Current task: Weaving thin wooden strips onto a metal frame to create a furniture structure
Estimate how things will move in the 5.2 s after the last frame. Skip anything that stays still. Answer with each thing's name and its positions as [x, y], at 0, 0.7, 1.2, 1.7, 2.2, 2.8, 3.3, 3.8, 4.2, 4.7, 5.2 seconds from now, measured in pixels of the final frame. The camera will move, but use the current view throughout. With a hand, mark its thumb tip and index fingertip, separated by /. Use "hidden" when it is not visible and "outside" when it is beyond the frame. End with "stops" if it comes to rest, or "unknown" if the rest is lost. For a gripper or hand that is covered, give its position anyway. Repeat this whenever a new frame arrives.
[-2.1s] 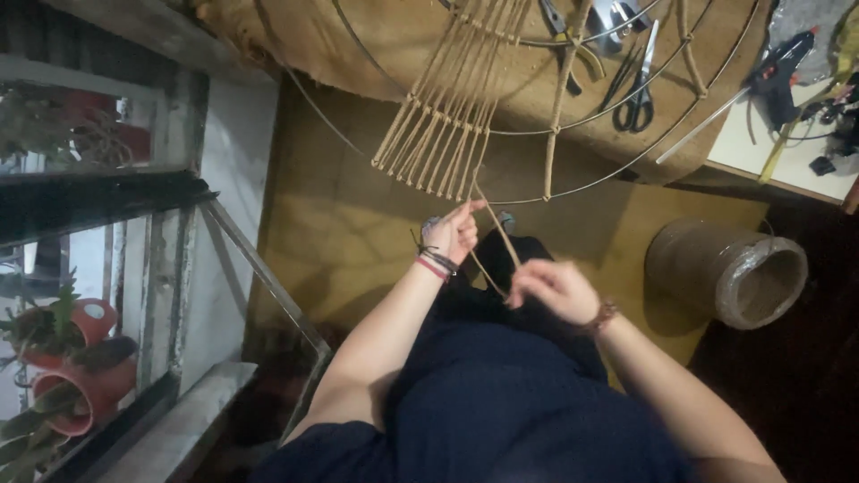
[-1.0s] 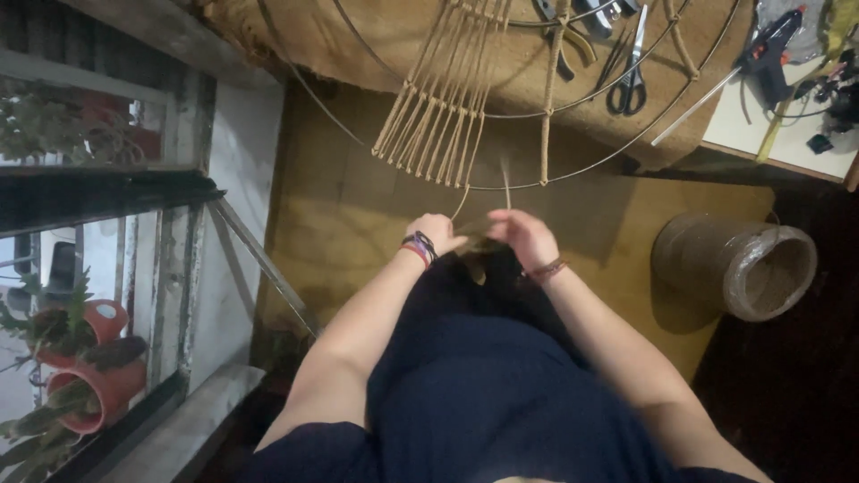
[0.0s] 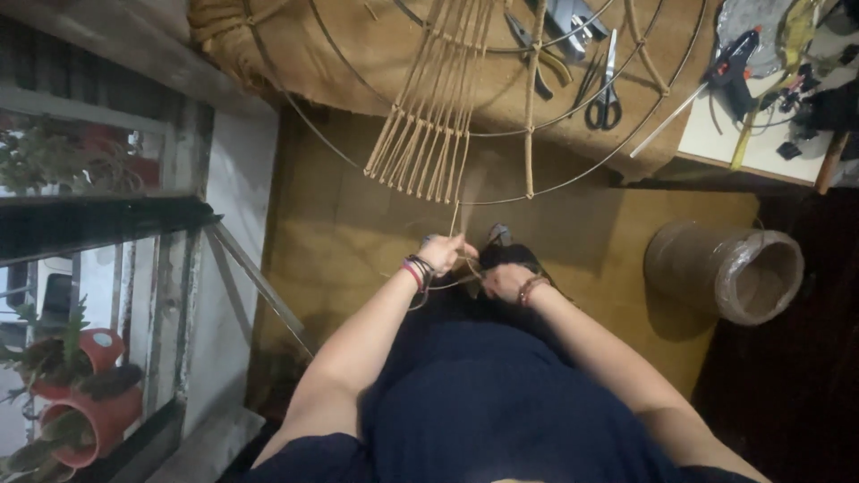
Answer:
long thin tan weaving strip: [470, 266] [480, 265] [472, 274] [471, 273] [477, 278] [482, 261] [457, 221] [443, 209] [445, 207] [454, 217] [468, 193]
left hand: [462, 235]/[466, 250] [468, 252]/[459, 254] [454, 245]/[457, 252] [466, 235]/[463, 256] [461, 231]/[456, 260] [464, 250]/[450, 255] [459, 238]/[453, 244] [484, 211]/[478, 220] [471, 231]/[473, 235] [451, 233]/[458, 247] [469, 187]/[462, 189]
right hand: [483, 282]/[488, 286] [509, 217]/[499, 221] [488, 252]/[481, 254] [478, 275]/[480, 276] [493, 261]/[484, 253] [517, 207]/[485, 208] [485, 229]/[481, 207] [456, 206]/[453, 195] [448, 204]/[460, 200] [454, 203]/[462, 202] [470, 197]/[473, 187]

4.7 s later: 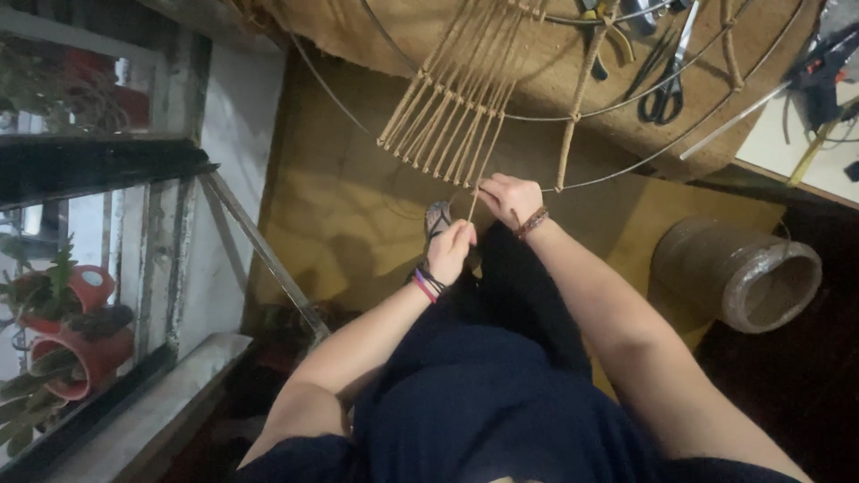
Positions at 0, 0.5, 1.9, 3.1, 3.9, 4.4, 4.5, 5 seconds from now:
long thin tan weaving strip: [472, 208] [489, 176] [520, 171] [534, 166] [500, 223] [495, 233] [505, 207] [496, 246]
left hand: [467, 226]/[473, 241] [490, 168]/[482, 167] [511, 199]/[508, 212] [493, 211]/[488, 210] [500, 210]/[491, 207] [489, 216]/[478, 204] [491, 206]/[491, 206] [493, 194]/[506, 209]
right hand: [475, 192]/[484, 192] [492, 184]/[497, 173] [532, 113]/[518, 141] [538, 204]/[521, 199] [521, 240]/[510, 227] [556, 193]/[532, 185] [536, 210]/[523, 218] [499, 255]/[499, 254]

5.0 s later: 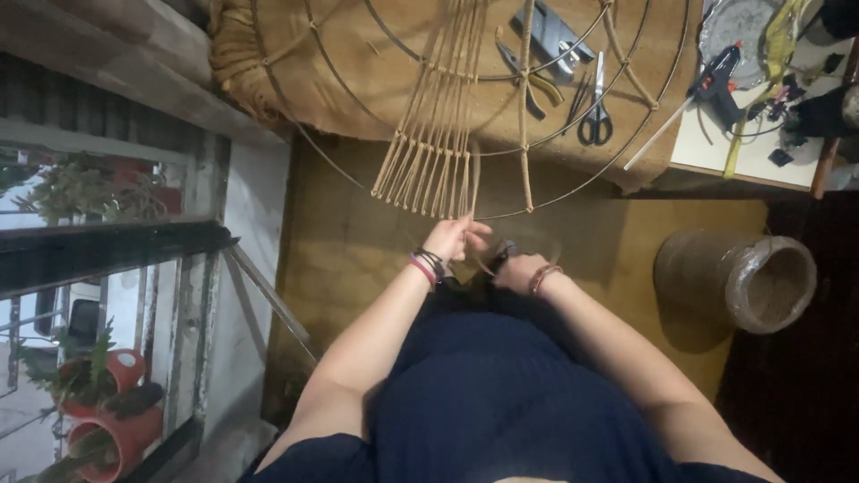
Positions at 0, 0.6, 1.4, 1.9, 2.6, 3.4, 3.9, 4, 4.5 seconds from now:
long thin tan weaving strip: [482, 264] [488, 241] [488, 272] [488, 219] [484, 153] [484, 57] [507, 137] [510, 140] [490, 187]
left hand: [470, 219]/[484, 230] [475, 236]/[464, 235] [468, 228]/[466, 230] [473, 226]/[467, 190] [522, 203]/[510, 199] [472, 27]/[474, 36] [483, 169]/[479, 175] [489, 173]/[468, 156] [493, 184]/[475, 172]
right hand: [487, 274]/[488, 274] [500, 219]/[491, 224] [496, 244]/[490, 242] [504, 207]/[501, 204] [473, 115]/[476, 123] [509, 56]/[489, 98] [525, 91]/[506, 79] [548, 104]/[526, 85] [515, 167]/[506, 161]

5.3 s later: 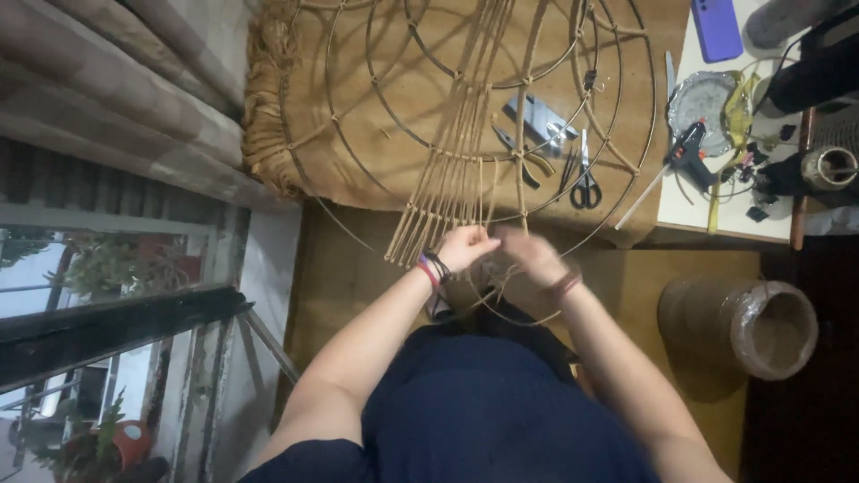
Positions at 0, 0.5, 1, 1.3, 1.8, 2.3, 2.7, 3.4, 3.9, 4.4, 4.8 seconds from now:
long thin tan weaving strip: [503, 275] [492, 233] [494, 273] [497, 247] [486, 257] [492, 251] [499, 268] [498, 267] [473, 215] [501, 211] [512, 257]
left hand: [495, 238]/[489, 245] [491, 239]/[500, 232] [486, 248]/[476, 244] [482, 244]/[481, 251] [481, 245]/[469, 244] [478, 246]/[474, 241] [482, 252]/[466, 227] [468, 237]/[472, 203] [474, 239]/[467, 211] [469, 232]/[471, 201] [497, 229]/[483, 185]
right hand: [510, 247]/[504, 237] [505, 192]/[494, 206] [519, 220]/[504, 214] [513, 263]/[503, 259] [518, 213]/[496, 216] [511, 231]/[500, 237] [531, 209]/[512, 205] [518, 291]/[528, 291] [472, 168]/[472, 183] [517, 279]/[518, 264] [545, 270]/[554, 272]

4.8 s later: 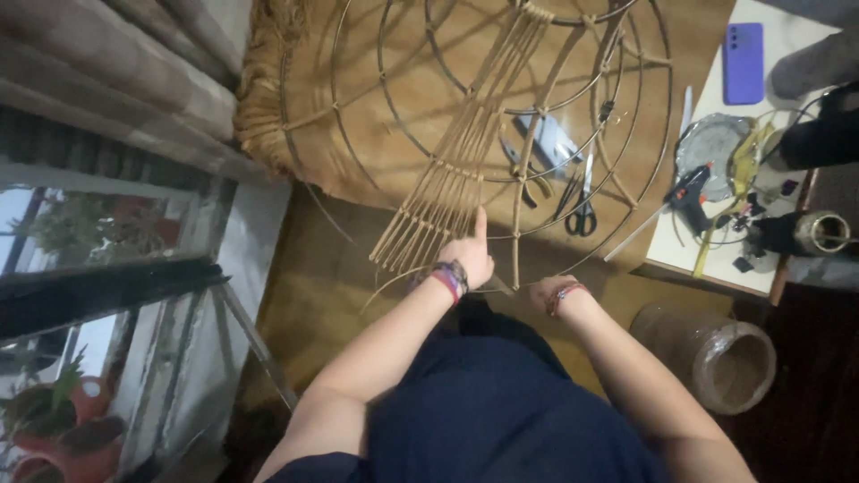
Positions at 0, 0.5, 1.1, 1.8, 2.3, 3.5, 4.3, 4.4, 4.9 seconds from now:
long thin tan weaving strip: [499, 279] [489, 185] [523, 118] [510, 172] [478, 270] [490, 238] [488, 240] [472, 263] [482, 278]
left hand: [488, 253]/[480, 205] [501, 181]/[514, 199] [523, 114]/[512, 94] [506, 222]/[500, 240] [484, 216]/[492, 216] [475, 237]/[455, 232] [476, 238]/[464, 226] [466, 230]/[468, 217] [479, 222]/[483, 232]
right hand: [530, 294]/[539, 296] [483, 163]/[485, 172] [506, 121]/[500, 130] [523, 97]/[514, 143] [493, 277]/[490, 281] [550, 210]/[511, 199] [515, 229]/[489, 229] [491, 269]/[489, 281] [482, 281]/[489, 285]

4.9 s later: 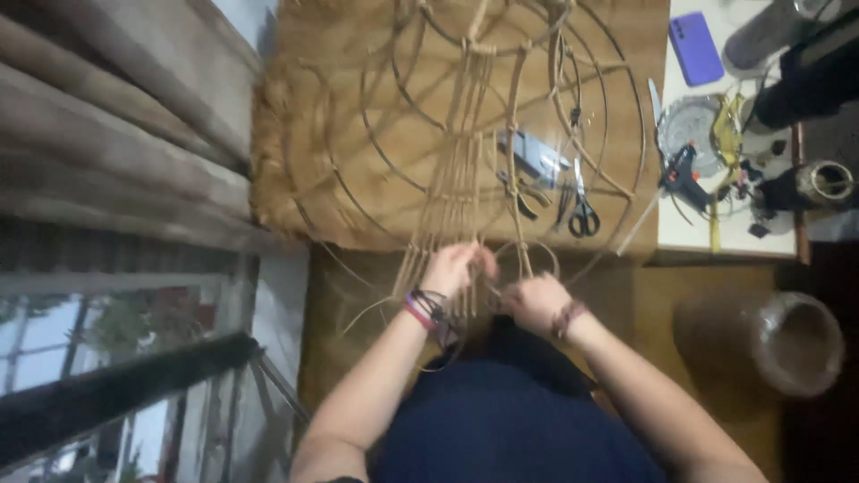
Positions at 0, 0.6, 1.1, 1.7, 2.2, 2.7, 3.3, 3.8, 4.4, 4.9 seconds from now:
long thin tan weaving strip: [494, 288] [492, 252] [491, 253] [414, 220] [482, 139] [502, 53] outside [550, 73] [522, 181] [514, 185]
left hand: [479, 237]/[485, 246] [483, 260]/[467, 254] [461, 245]/[461, 202] [493, 200]/[489, 161] [511, 182]/[500, 159] [457, 136]/[460, 123] outside/[508, 25] [507, 194]/[501, 206] [502, 169]/[503, 183] [504, 180]/[495, 183]
right hand: [494, 291]/[502, 294] [534, 234]/[503, 230] [517, 231]/[513, 201] [552, 248]/[557, 252] [487, 133]/[481, 134] [495, 77]/[483, 85] [498, 65]/[486, 79] [549, 60]/[510, 76] [525, 213]/[520, 214] [541, 186]/[519, 175]

